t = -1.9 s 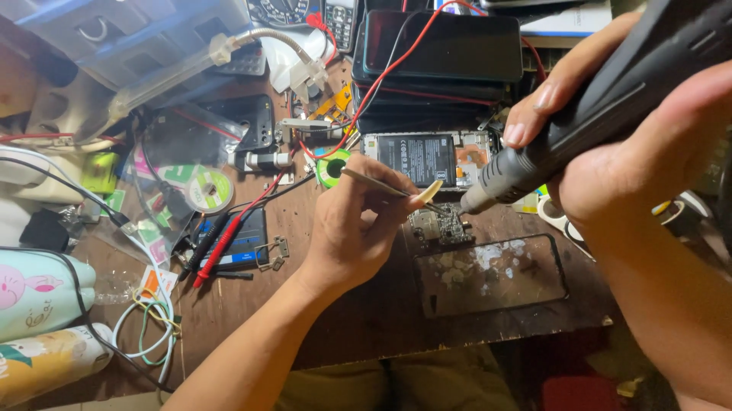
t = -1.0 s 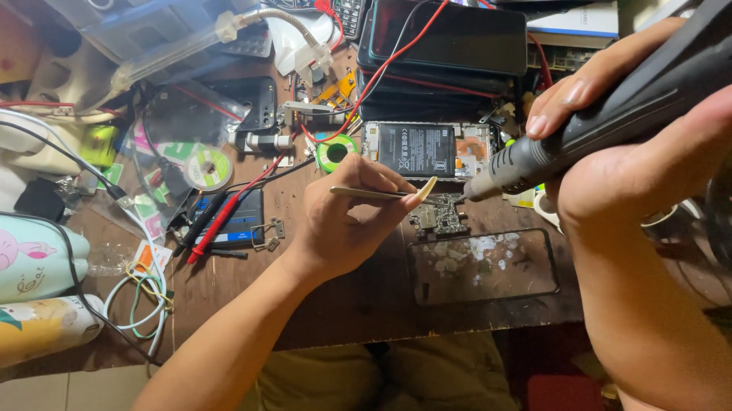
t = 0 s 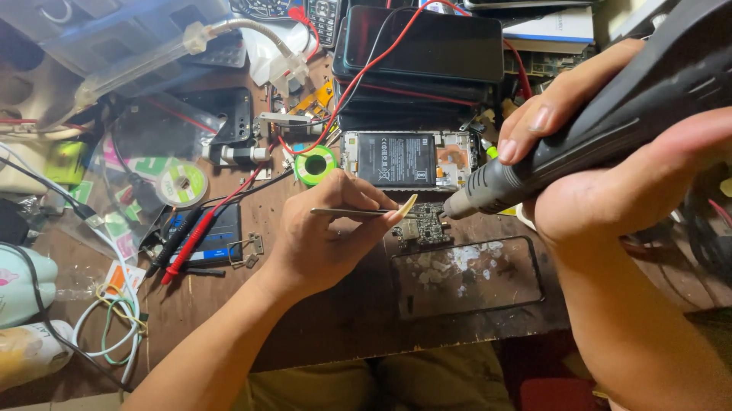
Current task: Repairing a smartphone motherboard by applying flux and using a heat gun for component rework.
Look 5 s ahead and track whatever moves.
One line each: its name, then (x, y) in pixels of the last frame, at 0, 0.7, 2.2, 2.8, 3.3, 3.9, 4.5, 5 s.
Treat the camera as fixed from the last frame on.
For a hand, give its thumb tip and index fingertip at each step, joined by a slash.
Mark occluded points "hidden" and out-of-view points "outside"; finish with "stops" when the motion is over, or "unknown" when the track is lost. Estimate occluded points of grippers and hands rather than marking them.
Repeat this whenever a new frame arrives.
black heat gun: (595, 131) (596, 126) (577, 138) (567, 141) (572, 141) (570, 144) (552, 144) (554, 145)
metal tweezers: (364, 212) (366, 211) (363, 209) (361, 208) (364, 210) (361, 211) (358, 211) (334, 204)
left hand: (392, 215)/(365, 212) (395, 212)/(367, 209) (392, 212)/(367, 208) (392, 211)/(368, 208) (393, 212)/(370, 211) (391, 210)/(364, 209) (388, 211)/(364, 210) (361, 195)/(370, 192)
right hand: (721, 136)/(555, 130) (723, 124)/(549, 127) (682, 140)/(551, 119) (675, 137)/(550, 121) (676, 141)/(550, 121) (673, 145)/(548, 122) (658, 153)/(520, 140) (658, 152)/(523, 136)

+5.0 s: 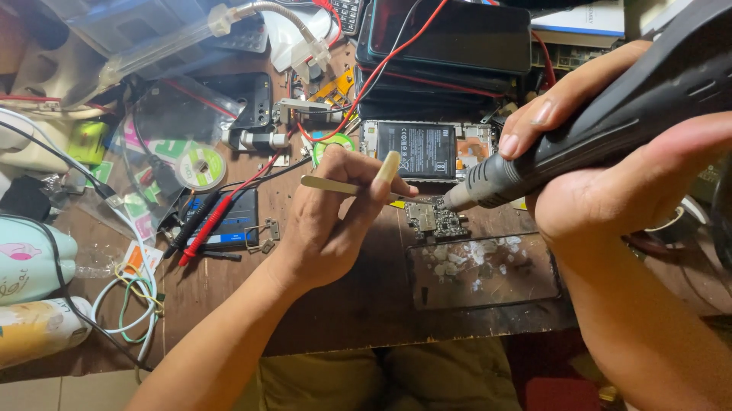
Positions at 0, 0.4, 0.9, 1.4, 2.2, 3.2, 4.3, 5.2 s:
black heat gun: (592, 134) (591, 135) (596, 134) (603, 134) (603, 136) (571, 148) (555, 153) (539, 164)
metal tweezers: (355, 191) (354, 194) (377, 207) (366, 185) (372, 184) (350, 183) (367, 203) (367, 220)
smartphone motherboard: (437, 220) (437, 220) (437, 220) (437, 220) (437, 220) (413, 225) (405, 234) (399, 231)
left hand: (383, 183)/(391, 181) (374, 193)/(377, 189) (403, 214)/(391, 208) (396, 188)/(379, 188) (400, 188)/(383, 188) (376, 191)/(364, 193) (393, 215)/(377, 210) (392, 236)/(377, 233)
right hand: (718, 137)/(555, 126) (715, 136)/(555, 127) (727, 135)/(562, 126) (730, 136)/(559, 126) (731, 138)/(562, 126) (683, 167)/(572, 97) (652, 171)/(551, 128) (633, 178)/(535, 135)

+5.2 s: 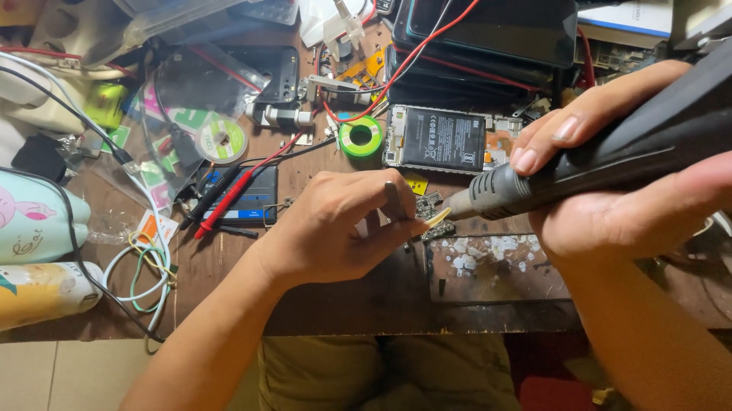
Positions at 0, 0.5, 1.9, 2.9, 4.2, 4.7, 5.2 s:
black heat gun: (604, 158) (592, 148) (598, 145) (601, 148) (585, 145) stops
metal tweezers: (397, 205) (370, 183) (372, 204) (356, 213) (361, 227) (360, 224) (359, 220)
left hand: (422, 224)/(407, 219) (400, 196)/(378, 199) (401, 211)/(384, 197) (382, 219)/(368, 210) (389, 221)/(364, 226) (391, 218)/(365, 223) (385, 212)/(362, 220)
right hand: outside/(592, 129) (713, 150)/(592, 122) (689, 132)/(596, 122) (716, 151)/(596, 124) (697, 155)/(576, 127) (695, 170)/(581, 125) (684, 158)/(597, 113)

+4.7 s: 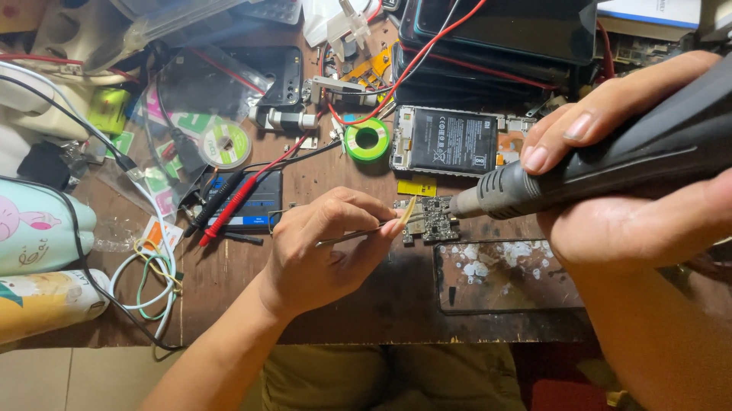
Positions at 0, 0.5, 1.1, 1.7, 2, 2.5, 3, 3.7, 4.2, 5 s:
black heat gun: (609, 158) (607, 158) (580, 149) (578, 148) (581, 145) (584, 141) stops
metal tweezers: (366, 233) (365, 229) (369, 228) (371, 228) (371, 227) (360, 218) (366, 218) stops
left hand: (398, 226)/(371, 232) (392, 220)/(368, 228) (392, 219)/(367, 230) (392, 220)/(370, 229) (393, 221)/(371, 228) (386, 211)/(364, 216) stops
right hand: outside/(604, 129) (731, 177)/(622, 117) (682, 164)/(572, 125) (678, 162)/(575, 126) (684, 156)/(574, 124) (697, 143)/(594, 102) (694, 145)/(587, 112) (689, 145)/(598, 100) (687, 149)/(632, 42) (694, 143)/(581, 113)

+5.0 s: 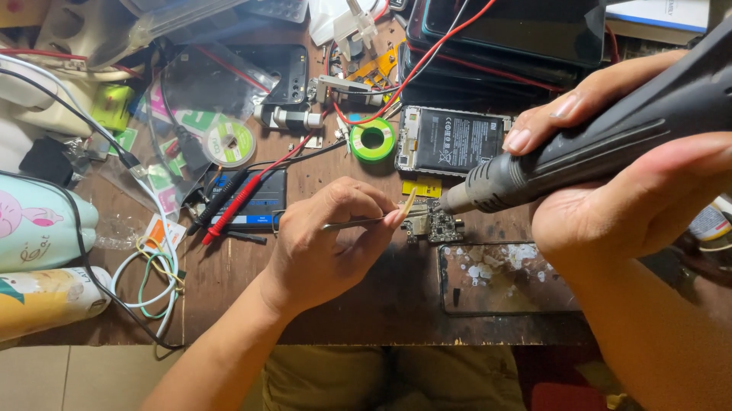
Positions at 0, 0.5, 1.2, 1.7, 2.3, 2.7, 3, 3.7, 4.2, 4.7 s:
right hand: (716, 147)/(593, 116) (730, 149)/(590, 119) (721, 140)/(594, 122) outside/(593, 128) outside/(590, 130) outside/(597, 128) outside/(621, 117) outside/(669, 46) (729, 138)/(618, 83) (729, 139)/(679, 21)

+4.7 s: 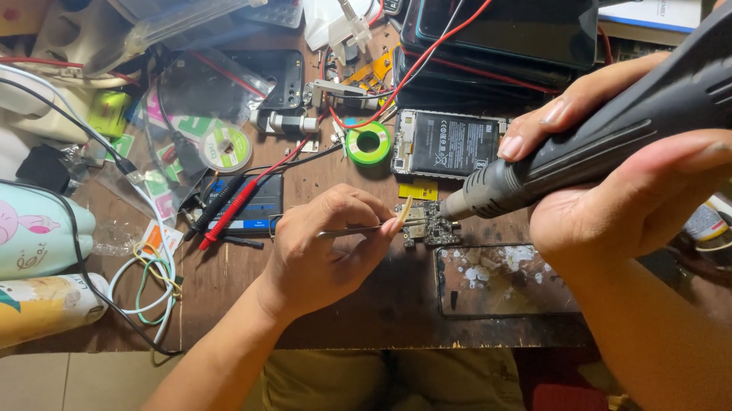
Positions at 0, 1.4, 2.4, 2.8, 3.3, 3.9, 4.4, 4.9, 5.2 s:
black heat gun: (592, 139) (601, 125) (594, 143) (593, 134) (598, 140) (599, 137) (599, 134) (591, 144) (594, 140)
right hand: (713, 142)/(665, 24) (717, 109)/(611, 105) (715, 133)/(580, 142) (715, 128)/(583, 124) (723, 136)/(590, 84) (731, 124)/(584, 143) (720, 114)/(585, 161) (702, 151)/(565, 155) (709, 146)/(573, 150)

